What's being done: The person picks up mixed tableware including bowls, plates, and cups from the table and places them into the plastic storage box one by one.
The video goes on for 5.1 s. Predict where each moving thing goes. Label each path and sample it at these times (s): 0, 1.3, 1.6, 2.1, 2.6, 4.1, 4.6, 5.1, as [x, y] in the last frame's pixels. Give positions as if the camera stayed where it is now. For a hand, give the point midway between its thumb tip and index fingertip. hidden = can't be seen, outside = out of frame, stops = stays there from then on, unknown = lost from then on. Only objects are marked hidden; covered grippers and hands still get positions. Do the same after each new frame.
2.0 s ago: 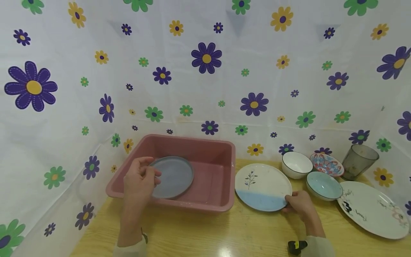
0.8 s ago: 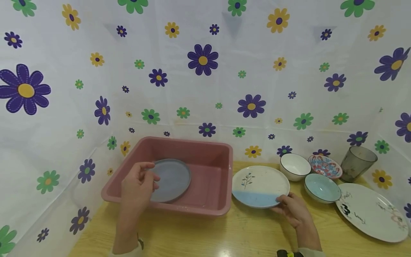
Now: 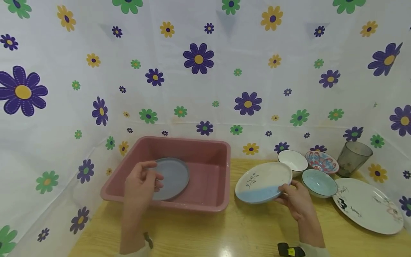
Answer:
white and blue plate with sprig pattern: [263, 183] [274, 174] [276, 174] [278, 173] [277, 172] [261, 175] [260, 176] [257, 175]
left hand: [153, 166] [167, 168] [169, 169] [171, 169] [175, 169] [205, 171] [211, 175] [217, 180]
right hand: [272, 179] [286, 174] [290, 173] [292, 173] [290, 171] [279, 173] [277, 173] [275, 173]

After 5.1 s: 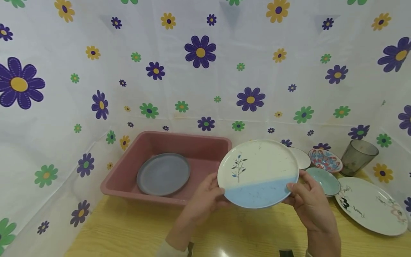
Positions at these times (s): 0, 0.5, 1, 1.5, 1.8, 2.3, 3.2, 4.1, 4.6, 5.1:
white and blue plate with sprig pattern: [258, 173] [255, 174] [251, 173] [245, 172] [241, 171] [236, 169] [219, 162] [206, 158] [200, 156] [194, 154]
left hand: [217, 177] [215, 176] [212, 174] [207, 172] [202, 170] [199, 168] [185, 163] [173, 162] [167, 161] [162, 159]
right hand: [276, 172] [275, 172] [270, 171] [262, 169] [259, 169] [257, 168] [241, 174] [214, 190] [210, 192] [210, 191]

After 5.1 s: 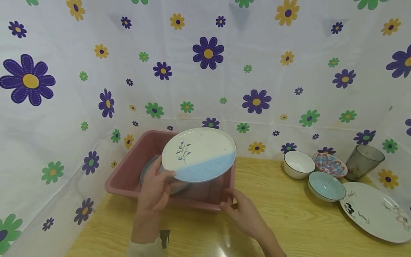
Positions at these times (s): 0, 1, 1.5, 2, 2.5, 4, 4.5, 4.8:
white and blue plate with sprig pattern: [199, 155] [194, 155] [188, 155] [182, 156] [175, 159] [164, 165] stops
left hand: [168, 159] [164, 159] [159, 160] [155, 161] [151, 162] [145, 164] stops

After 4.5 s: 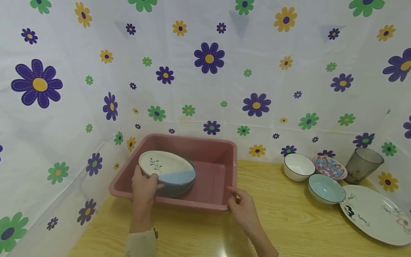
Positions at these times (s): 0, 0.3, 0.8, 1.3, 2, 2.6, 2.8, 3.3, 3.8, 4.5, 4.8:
white and blue plate with sprig pattern: [167, 168] [167, 168] [169, 168] [169, 169] [168, 173] [167, 174] [167, 173] [168, 174] [171, 175] stops
left hand: [148, 167] [148, 166] [147, 165] [145, 165] [146, 169] [143, 172] [142, 174] [141, 178] [142, 179] [144, 178] [142, 171]

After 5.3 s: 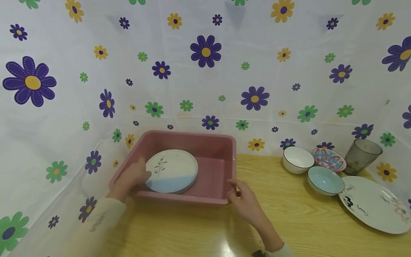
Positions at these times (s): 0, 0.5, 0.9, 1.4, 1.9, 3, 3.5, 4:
left hand: [145, 166] [158, 164] [177, 169] [195, 172] [207, 170] [208, 173] [211, 176] [211, 177]
right hand: [220, 183] [221, 180] [226, 180] [236, 179] [258, 172] [345, 185] [355, 202] [338, 195]

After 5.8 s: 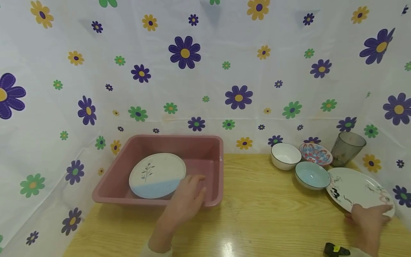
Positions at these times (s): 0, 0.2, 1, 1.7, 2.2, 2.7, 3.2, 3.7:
large white floral plate: [360, 194] [360, 194] [359, 195] [369, 190] [377, 177] [367, 164] [348, 159] [329, 154]
right hand: [358, 207] [355, 207] [356, 209] [367, 196] [377, 186] [368, 179] [353, 175] [340, 170]

